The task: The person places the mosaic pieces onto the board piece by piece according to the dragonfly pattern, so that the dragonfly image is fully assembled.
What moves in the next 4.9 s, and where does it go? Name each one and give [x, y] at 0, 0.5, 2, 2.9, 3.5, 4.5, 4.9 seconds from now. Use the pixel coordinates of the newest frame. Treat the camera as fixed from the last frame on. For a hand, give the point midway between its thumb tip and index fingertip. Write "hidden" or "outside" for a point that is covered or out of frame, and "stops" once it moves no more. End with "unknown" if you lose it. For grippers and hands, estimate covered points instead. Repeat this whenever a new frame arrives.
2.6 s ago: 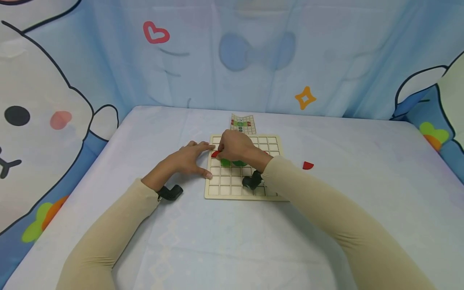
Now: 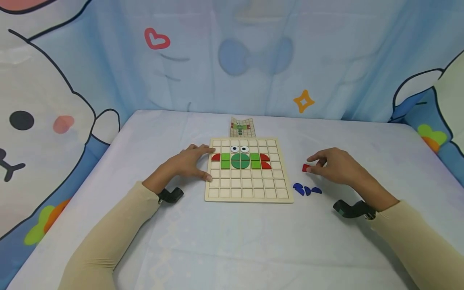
red quarter-circle piece: [306, 168] [303, 168] [298, 166] [298, 168] [276, 163] [219, 165] [215, 165]
right hand: [318, 166] [315, 167] [312, 167] [313, 170] [292, 166] [237, 165] [234, 164]

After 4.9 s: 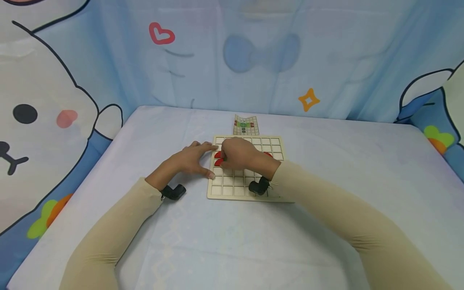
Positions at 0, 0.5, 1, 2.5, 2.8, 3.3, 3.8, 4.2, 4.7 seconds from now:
right hand: [237, 162] [236, 163] [235, 164] [317, 181] [320, 185] [320, 189] stops

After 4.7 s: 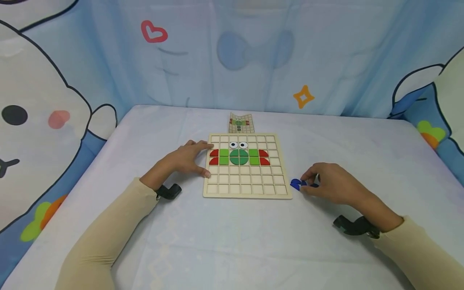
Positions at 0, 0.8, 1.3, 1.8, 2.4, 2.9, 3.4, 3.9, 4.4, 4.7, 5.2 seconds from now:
blue semicircle piece: [303, 183] [266, 177] [246, 169] [243, 168] stops
right hand: [313, 186] [276, 179] [257, 170] [253, 169] [253, 170] [252, 170] [261, 169] [299, 176] [327, 186] [327, 182] [327, 181]

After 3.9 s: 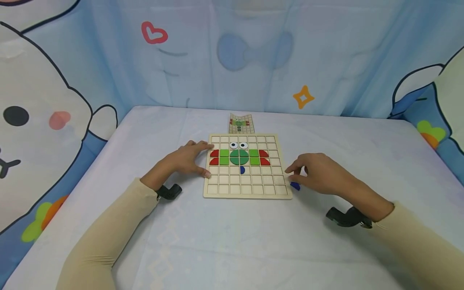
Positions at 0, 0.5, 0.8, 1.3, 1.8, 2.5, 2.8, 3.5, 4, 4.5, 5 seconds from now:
blue semicircle piece: hidden [314, 185] [313, 185] [314, 185] [319, 187] [318, 186] [318, 186] [309, 182] [273, 176] [245, 171] [237, 169]
right hand: [299, 176] [327, 186] [327, 182] [327, 182] [329, 179] [329, 187] [329, 187] [319, 184] [286, 179] [258, 173] [250, 171]

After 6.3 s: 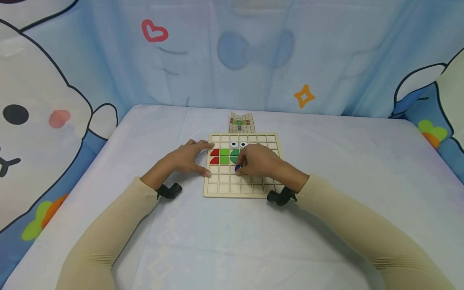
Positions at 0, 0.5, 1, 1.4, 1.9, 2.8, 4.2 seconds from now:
right hand: [250, 170] [250, 170] [260, 167] [284, 171] [312, 177] [307, 182] [307, 190]

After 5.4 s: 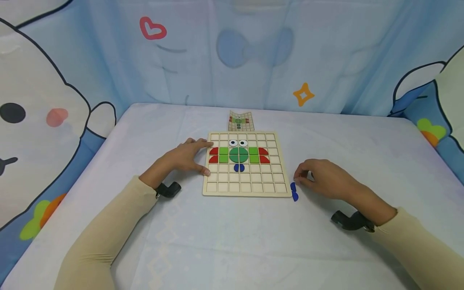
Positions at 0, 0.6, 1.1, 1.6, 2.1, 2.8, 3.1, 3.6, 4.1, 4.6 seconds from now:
blue semicircle piece: [293, 187] [293, 186] [293, 185] [293, 185] [294, 179] [248, 179] [237, 176] stops
right hand: [308, 181] [306, 187] [306, 187] [306, 187] [305, 182] [261, 181] [250, 179] stops

